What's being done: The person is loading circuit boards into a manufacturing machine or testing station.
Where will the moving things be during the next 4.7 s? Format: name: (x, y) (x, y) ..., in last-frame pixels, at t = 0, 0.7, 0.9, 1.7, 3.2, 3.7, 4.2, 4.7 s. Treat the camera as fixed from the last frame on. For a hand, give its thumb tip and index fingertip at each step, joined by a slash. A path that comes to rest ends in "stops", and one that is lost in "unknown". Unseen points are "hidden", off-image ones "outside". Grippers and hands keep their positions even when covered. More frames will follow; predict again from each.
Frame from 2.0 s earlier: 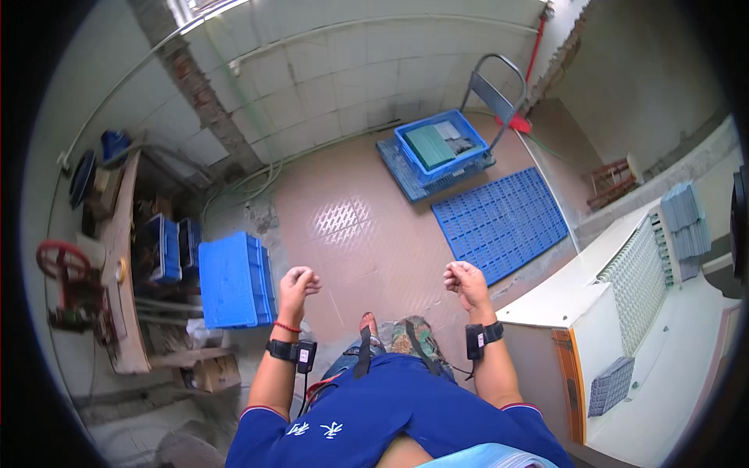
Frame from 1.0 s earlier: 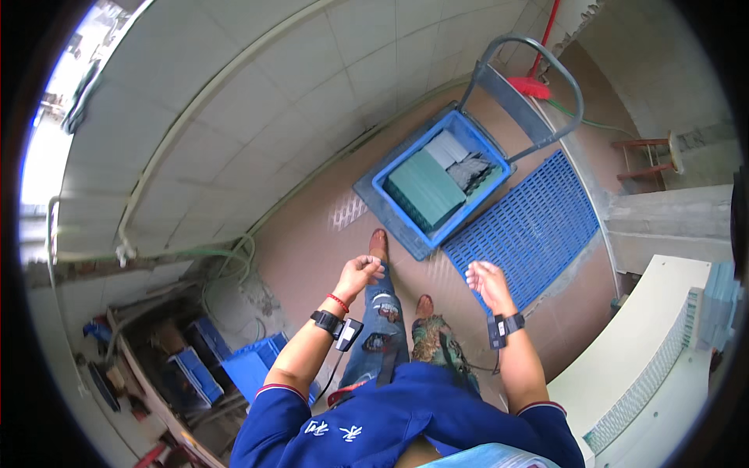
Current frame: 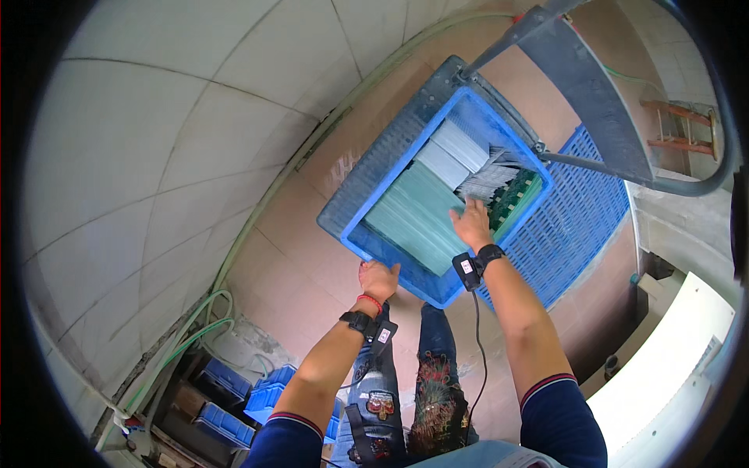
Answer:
large green board stack: (418, 218) (408, 225) (401, 230) (411, 232) stops
light blue board stack: (461, 145) (461, 145) (461, 145) (465, 144) (469, 132) (502, 148) (426, 287) (395, 315)
left hand: (398, 269)/(377, 265) (381, 269)/(370, 257) (381, 266)/(369, 257) (384, 264)/(375, 256) (381, 266)/(375, 260) (381, 266)/(373, 259) (409, 298)/(407, 278) (382, 328)/(383, 306)
right hand: (452, 213)/(468, 198) (436, 227)/(453, 214) (426, 235)/(443, 221) (479, 170)/(490, 155) (470, 150)/(479, 125) (511, 175)/(531, 148) (442, 303)/(447, 274) (455, 189)/(456, 177)

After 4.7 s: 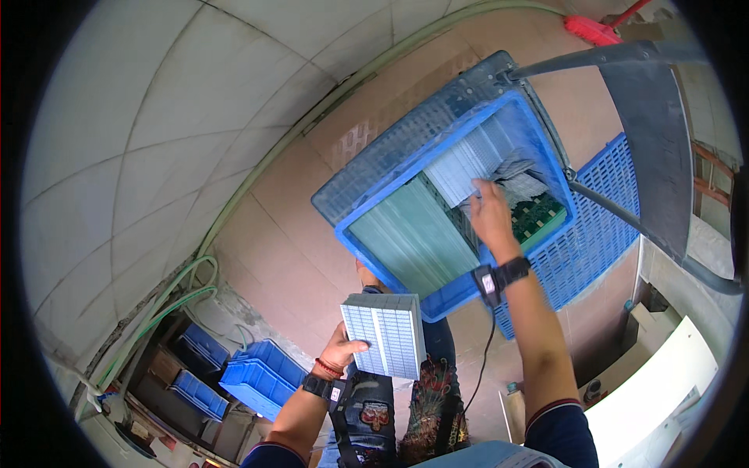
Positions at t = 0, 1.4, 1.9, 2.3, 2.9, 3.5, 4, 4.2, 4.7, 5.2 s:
light blue board stack: (383, 335) (394, 332) (393, 331) (394, 333) (393, 327) (395, 326) (396, 339) (407, 358) (464, 460) outside
light blue board stack: (465, 167) (460, 163) (463, 163) (469, 155) (494, 137) (493, 143) (554, 183) (552, 271) (533, 443) outside
left hand: (366, 345)/(371, 317) (374, 346)/(381, 310) (374, 342)/(379, 311) (374, 344)/(380, 311) (376, 340)/(381, 308) (377, 339)/(382, 306) (375, 350)/(383, 314) (382, 367)/(391, 322) (438, 452)/(446, 393) outside/(482, 453)
right hand: (473, 199)/(476, 184) (456, 197)/(445, 176) (456, 209)/(447, 196) (466, 207)/(460, 188) (501, 159)/(521, 126) (497, 164)/(512, 138) (552, 212)/(579, 187) (546, 287)/(560, 261) (494, 434)/(512, 397) outside/(507, 449)

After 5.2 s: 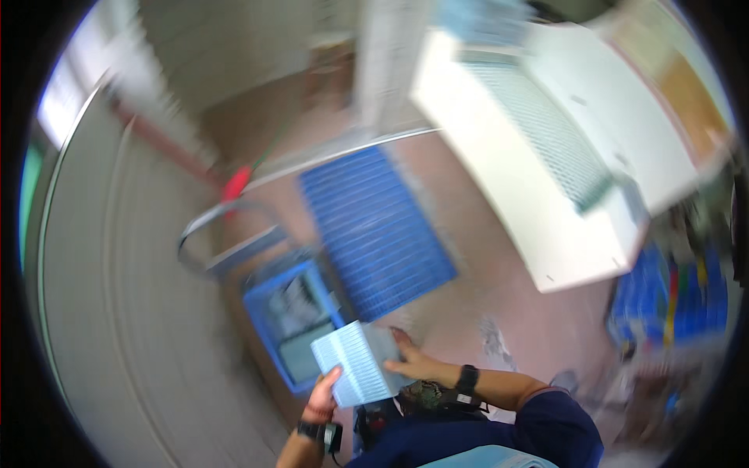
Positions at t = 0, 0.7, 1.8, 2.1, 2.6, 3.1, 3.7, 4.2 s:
light blue board stack: (349, 364) (621, 252) (660, 193) (664, 194) (661, 190) (669, 191) hidden hidden
light blue board stack: (383, 355) (627, 256) (659, 217) (664, 217) (661, 211) (665, 206) hidden hidden
left hand: (336, 369)/(346, 359) (575, 259)/(561, 253) (654, 184)/(637, 187) (656, 190)/(639, 198) (655, 189)/(642, 193) (633, 210)/(627, 219) (395, 365)/(404, 366) (349, 373)/(356, 372)
right hand: (385, 363)/(392, 336) (611, 279)/(591, 248) (663, 198)/(652, 197) (665, 239)/(657, 236) (650, 276)/(645, 273) (649, 299)/(641, 297) (516, 322)/(504, 323) (378, 318)/(377, 323)

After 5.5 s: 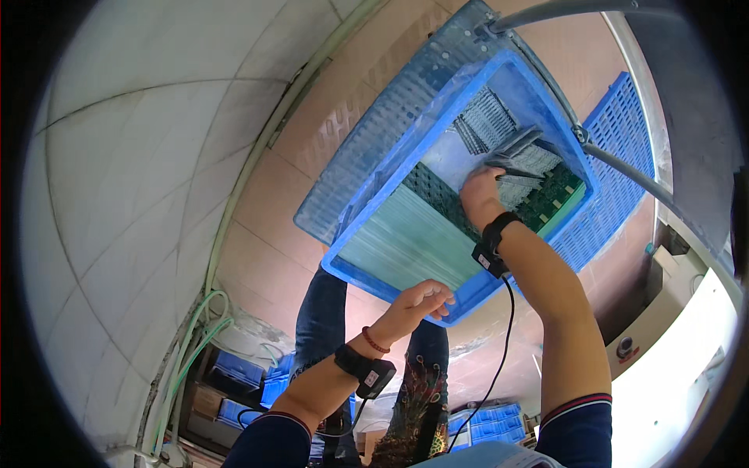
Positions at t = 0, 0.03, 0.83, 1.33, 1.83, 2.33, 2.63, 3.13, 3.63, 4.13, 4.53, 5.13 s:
gray circuit board stack: (513, 187) (511, 188) (506, 222) (464, 278) (424, 287) (421, 292) (424, 296) (433, 302) (434, 302) (435, 303) (435, 302) (426, 289)
gray circuit board stack: (527, 151) (527, 151) (527, 151) (527, 151) (527, 151) (527, 151) (531, 161) (526, 167) (512, 171) (528, 163) (529, 164) (531, 158)
left hand: (441, 294)/(448, 297) (442, 294)/(449, 296) (441, 287)/(443, 265) (437, 293)/(429, 251) (393, 298)/(410, 259) (388, 304)/(406, 260) (398, 310)/(414, 264) (407, 318)/(424, 269) unknown
right hand: (478, 201)/(475, 177) (478, 200)/(476, 176) (514, 246)/(526, 192) (476, 297)/(498, 253) (443, 348)/(475, 281) (480, 165)/(474, 144) (498, 178)/(501, 162) (486, 188)/(506, 167) (507, 171)/(528, 158) (497, 178)/(509, 145) (511, 165)/(515, 142) (513, 153)/(514, 139)

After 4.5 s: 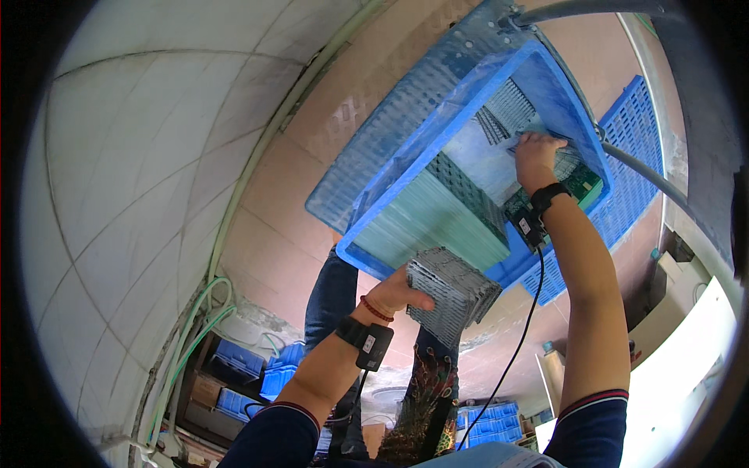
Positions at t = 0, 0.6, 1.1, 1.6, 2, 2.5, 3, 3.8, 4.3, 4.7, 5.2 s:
gray circuit board stack: (452, 292) (443, 280) (438, 280) (439, 280) (441, 279) (447, 277) (446, 277) (420, 247) (417, 222) stops
gray circuit board stack: (547, 158) (549, 153) (534, 153) (528, 153) (527, 151) (529, 153) (526, 156) (554, 192) (461, 269) (439, 262) (438, 257)
left hand: (428, 307)/(445, 257) (427, 292)/(434, 246) (422, 292)/(431, 249) (422, 288)/(432, 250) (423, 287)/(433, 249) (430, 286)/(435, 248) (430, 287)/(435, 250) (427, 251)/(408, 225) (391, 248)/(376, 227) (432, 286)/(381, 238) (432, 279)/(377, 228)
right hand: (528, 158)/(533, 135) (531, 145)/(532, 131) (530, 162)/(527, 124) (536, 173)/(547, 131) (535, 172)/(552, 124) (540, 182)/(549, 142) (532, 184)/(552, 140) (550, 217)/(573, 183) (467, 301)/(460, 263) (428, 289)/(443, 265) (540, 259)/(540, 255)

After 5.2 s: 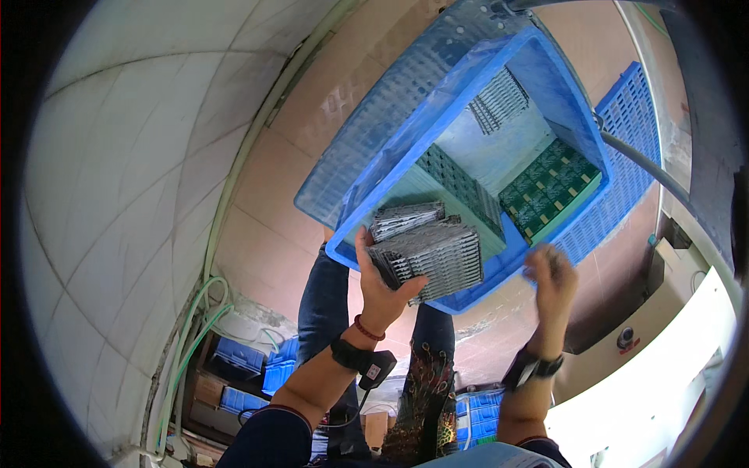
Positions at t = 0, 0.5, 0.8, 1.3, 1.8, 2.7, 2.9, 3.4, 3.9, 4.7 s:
gray circuit board stack: (497, 101) (497, 101) (497, 101) (497, 101) (496, 99) (505, 90) (503, 92) (506, 95) (515, 119) (385, 255)
left hand: (425, 279)/(367, 226) (408, 290)/(347, 227) (387, 292)/(343, 227) unknown
right hand: (537, 255)/(537, 250) (540, 141)/(543, 135) (551, 141)/(554, 138) (522, 120)/(528, 111) (484, 130)/(503, 92) (486, 102)/(497, 81) (467, 109)/(493, 86) (480, 119)/(496, 88) (540, 113)/(540, 99) (494, 266)/(486, 230)

